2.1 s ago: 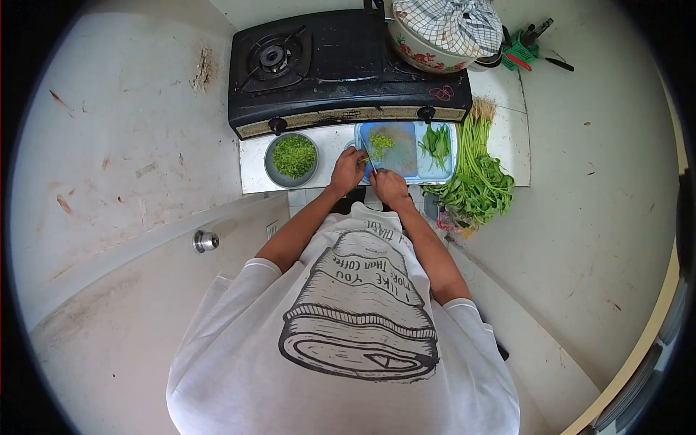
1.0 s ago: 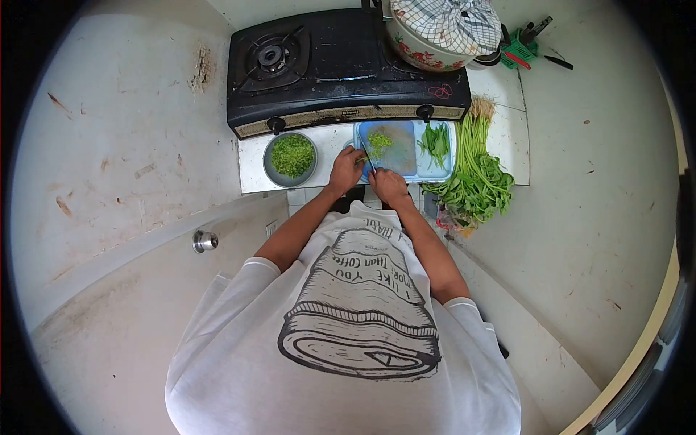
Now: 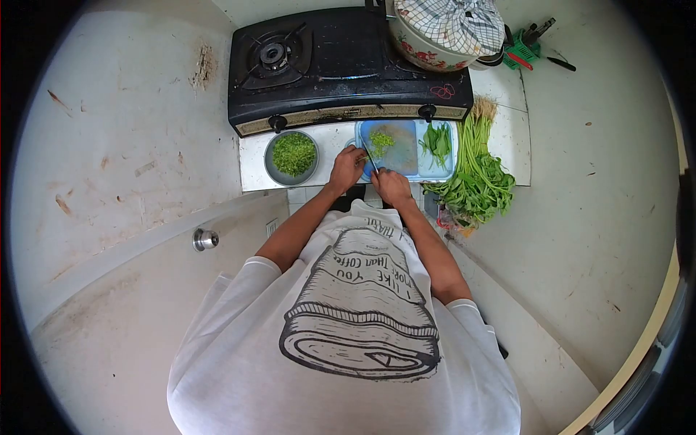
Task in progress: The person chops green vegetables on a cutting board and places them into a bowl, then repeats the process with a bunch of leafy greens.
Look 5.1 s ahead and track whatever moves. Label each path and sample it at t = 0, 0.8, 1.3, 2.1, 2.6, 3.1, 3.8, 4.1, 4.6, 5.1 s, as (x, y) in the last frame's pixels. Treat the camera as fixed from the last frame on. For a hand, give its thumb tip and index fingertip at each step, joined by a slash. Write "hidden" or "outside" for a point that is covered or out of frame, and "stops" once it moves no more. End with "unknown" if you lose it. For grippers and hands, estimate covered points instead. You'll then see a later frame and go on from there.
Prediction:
right hand: (371, 174)/(383, 178) (369, 172)/(380, 178) (371, 173)/(382, 179) (370, 174)/(380, 180) (386, 178)/(396, 183) (391, 170)/(403, 173) (387, 173)/(395, 174) stops

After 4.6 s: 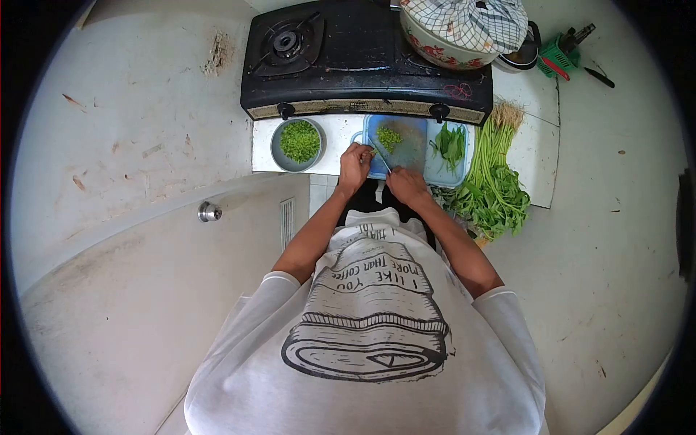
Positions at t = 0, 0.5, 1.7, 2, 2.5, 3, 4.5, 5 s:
right hand: (387, 176)/(396, 180) (384, 172)/(396, 175) (382, 170)/(391, 174) (381, 170)/(393, 174) (376, 168)/(387, 173) (382, 170)/(391, 177) (379, 169)/(391, 173) (376, 166)/(386, 173)

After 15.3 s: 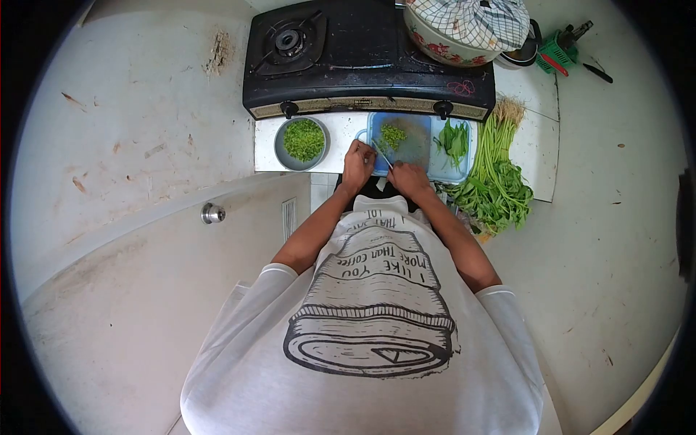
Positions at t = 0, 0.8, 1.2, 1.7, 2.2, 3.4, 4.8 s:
kitchen knife with red handle: (386, 160) (397, 152) (406, 153) (415, 161) (411, 156) (414, 170) (397, 143)
left hand: (373, 156)/(374, 153) (385, 168)/(393, 142) (392, 167)/(413, 147) (385, 160)/(404, 137) (402, 168)/(422, 148) (363, 172)/(367, 148) (360, 175)/(364, 157)
right hand: (390, 172)/(398, 175) (403, 168)/(416, 164) (411, 173)/(424, 165) (420, 181)/(434, 174) (416, 175)/(432, 168) (431, 177)/(436, 172) (408, 155)/(417, 151)

